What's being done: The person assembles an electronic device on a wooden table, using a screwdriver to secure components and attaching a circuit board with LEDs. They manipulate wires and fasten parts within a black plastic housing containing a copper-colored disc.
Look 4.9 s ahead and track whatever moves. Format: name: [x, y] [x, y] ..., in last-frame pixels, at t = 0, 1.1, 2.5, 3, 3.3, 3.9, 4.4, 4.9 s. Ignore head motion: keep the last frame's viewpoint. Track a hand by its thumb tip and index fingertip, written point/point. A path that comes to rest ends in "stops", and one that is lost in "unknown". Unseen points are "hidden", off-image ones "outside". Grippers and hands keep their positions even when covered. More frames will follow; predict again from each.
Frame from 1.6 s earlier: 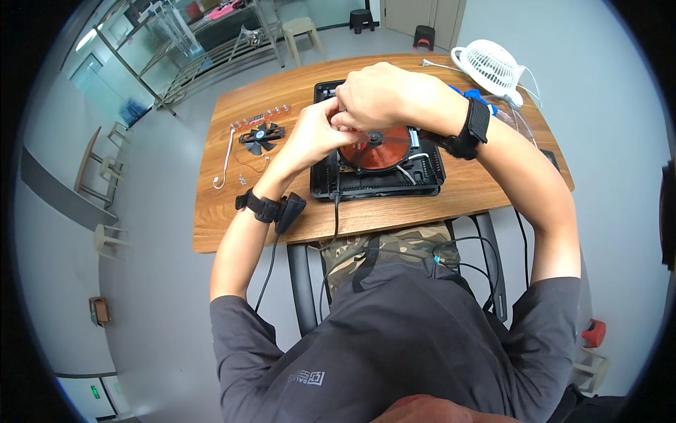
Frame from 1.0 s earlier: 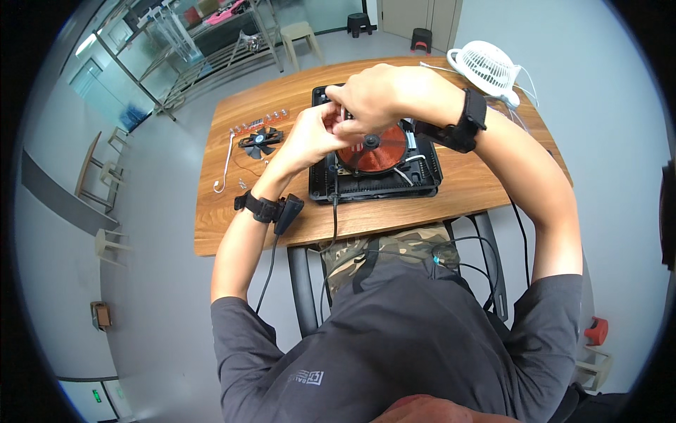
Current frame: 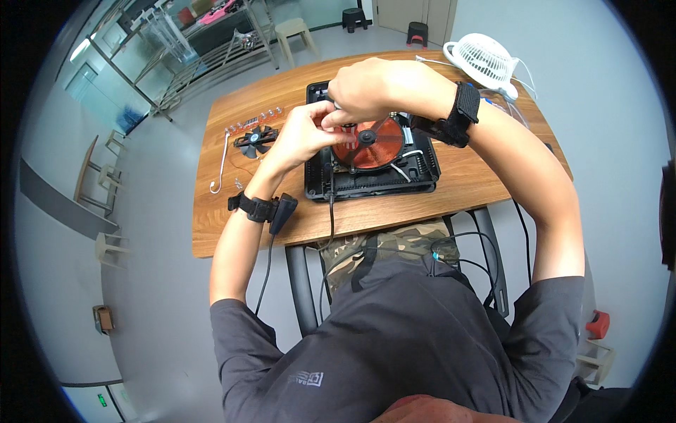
red and white screwdriver: [345, 125] [344, 123] [342, 128] [344, 123] [343, 122] [342, 123] [326, 138] [339, 114]
left hand: [350, 138]/[348, 122] [344, 139]/[344, 124] [351, 144]/[348, 132] [349, 141]/[348, 134] [350, 137]/[345, 132] [350, 140]/[338, 135] [339, 151]/[335, 135] [353, 135]/[339, 130]
right hand: [333, 119]/[349, 101] [343, 126]/[346, 102] [331, 127]/[348, 112] [335, 128]/[348, 102] [337, 128]/[350, 104] [335, 128]/[346, 104] [321, 145]/[334, 117] [330, 115]/[342, 96]

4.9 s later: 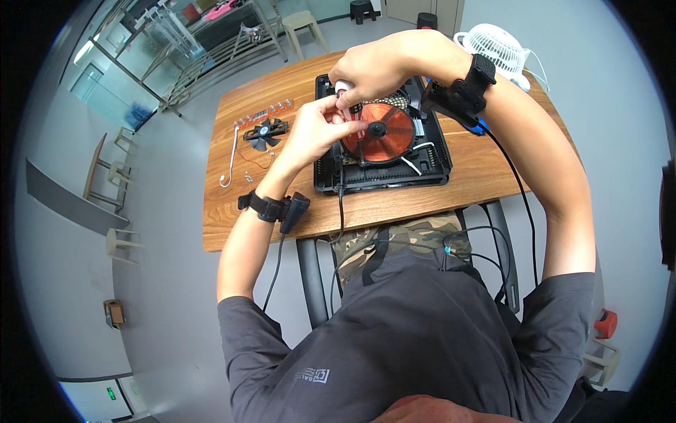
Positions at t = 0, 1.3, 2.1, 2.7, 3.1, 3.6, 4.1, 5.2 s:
red and white screwdriver: [348, 107] [324, 100] [324, 106] [330, 104] [326, 96] [346, 98] [353, 98] [368, 87]
left hand: [362, 128]/[348, 123] [259, 153]/[261, 146] [244, 172]/[247, 168] [246, 169]/[249, 165] [273, 148]/[268, 147] [344, 139]/[340, 135] [350, 137]/[347, 132] [363, 125]/[359, 121]
right hand: [338, 109]/[350, 89] [317, 92]/[327, 78] [317, 97]/[329, 84] [324, 94]/[334, 79] [317, 87]/[328, 69] [339, 92]/[352, 75] [348, 93]/[357, 75] [355, 83]/[375, 64]

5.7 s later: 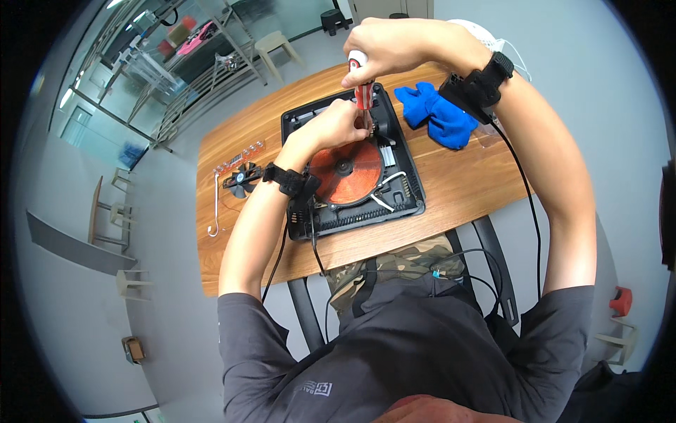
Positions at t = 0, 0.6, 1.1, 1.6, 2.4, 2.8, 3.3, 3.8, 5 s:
red and white screwdriver: [363, 93] [364, 100] [363, 103] [371, 104] [362, 105] [361, 104] [360, 100] [359, 103] [360, 108]
left hand: [362, 134]/[365, 127] [370, 139]/[370, 137] [368, 140]/[370, 135] [379, 121]/[367, 108] [371, 112]/[363, 100] [369, 108]/[365, 94] [372, 107]/[363, 91] [365, 106]/[360, 93] [367, 109]/[364, 98]
right hand: [344, 84]/[370, 65] [345, 92]/[369, 75] [343, 97]/[370, 78] [348, 84]/[381, 73] [343, 91]/[368, 83] [346, 95]/[363, 88] [350, 98]/[360, 85] [360, 96]/[354, 87] [356, 98]/[362, 91]

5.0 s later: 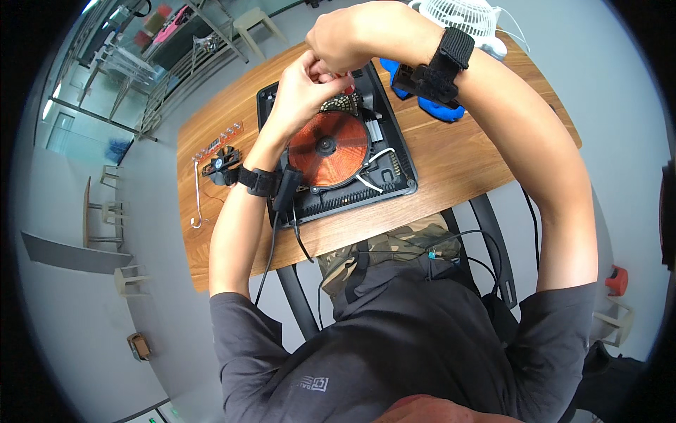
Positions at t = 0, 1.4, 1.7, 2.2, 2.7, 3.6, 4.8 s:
red and white screwdriver: [340, 80] [338, 77] [345, 71] [341, 75] [338, 76] [306, 56] [253, 225]
left hand: [348, 81]/[344, 68] [345, 84]/[345, 80] [353, 86]/[350, 80] [349, 86]/[347, 82] [348, 89]/[349, 83] [333, 68]/[323, 60] [253, 223]/[258, 210]
right hand: [334, 70]/[342, 61] [328, 72]/[330, 49] [333, 71]/[354, 52] [327, 71]/[344, 55] [324, 73]/[344, 55] [299, 64]/[320, 38] [245, 160]/[241, 144]

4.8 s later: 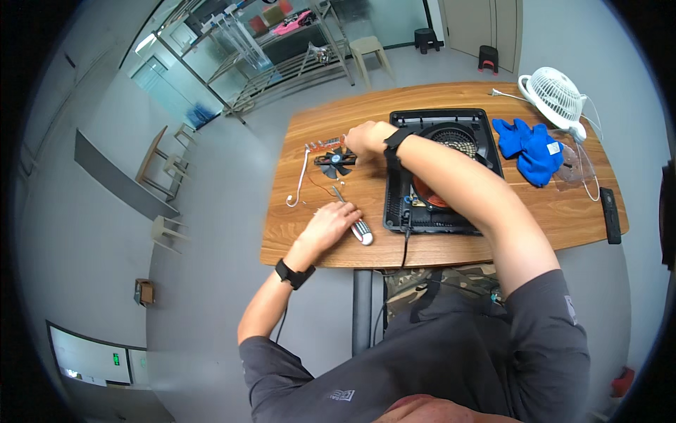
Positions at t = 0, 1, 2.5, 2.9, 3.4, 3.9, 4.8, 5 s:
small black cooling fan: [335, 161] [334, 160] [444, 103] [447, 98] [448, 131] [440, 134] [443, 144] [443, 144]
left hand: [349, 223]/[358, 213] [349, 227]/[356, 220] [387, 135]/[385, 113] [400, 97]/[399, 75] [404, 136]/[412, 130] [400, 140]/[406, 138] [417, 148]/[422, 141] [415, 148]/[420, 142]
right hand: [361, 166]/[359, 152] [342, 156]/[341, 150] [460, 113]/[466, 102] [462, 109]/[465, 97] [465, 137]/[464, 124] [455, 139]/[455, 128] [461, 151]/[459, 138] [462, 152]/[459, 139]

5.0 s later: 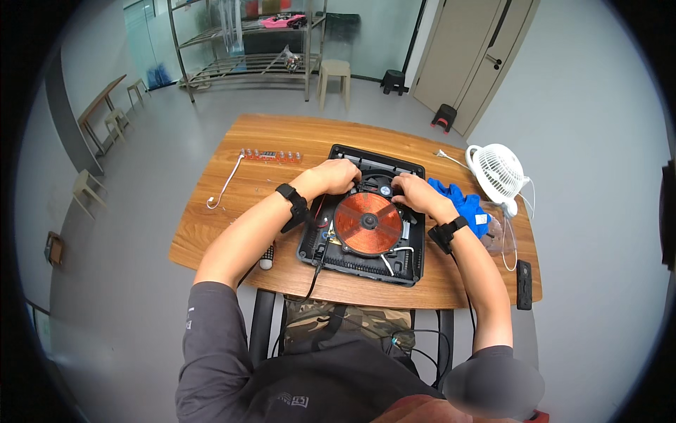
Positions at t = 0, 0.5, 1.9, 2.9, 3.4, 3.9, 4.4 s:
small black cooling fan: [378, 189] [378, 189] [381, 191] [379, 188] [364, 185] stops
left hand: [350, 185]/[356, 180] [349, 186]/[355, 184] [350, 186]/[350, 185] [327, 191]/[333, 188] [323, 182]/[328, 179] [322, 179]/[326, 177] [318, 204]/[323, 197]
right hand: [394, 201]/[395, 188] [394, 202]/[393, 186] [409, 204]/[412, 193] [398, 189]/[396, 181] [373, 195]/[360, 187] [372, 196]/[357, 186] [369, 198]/[355, 187]

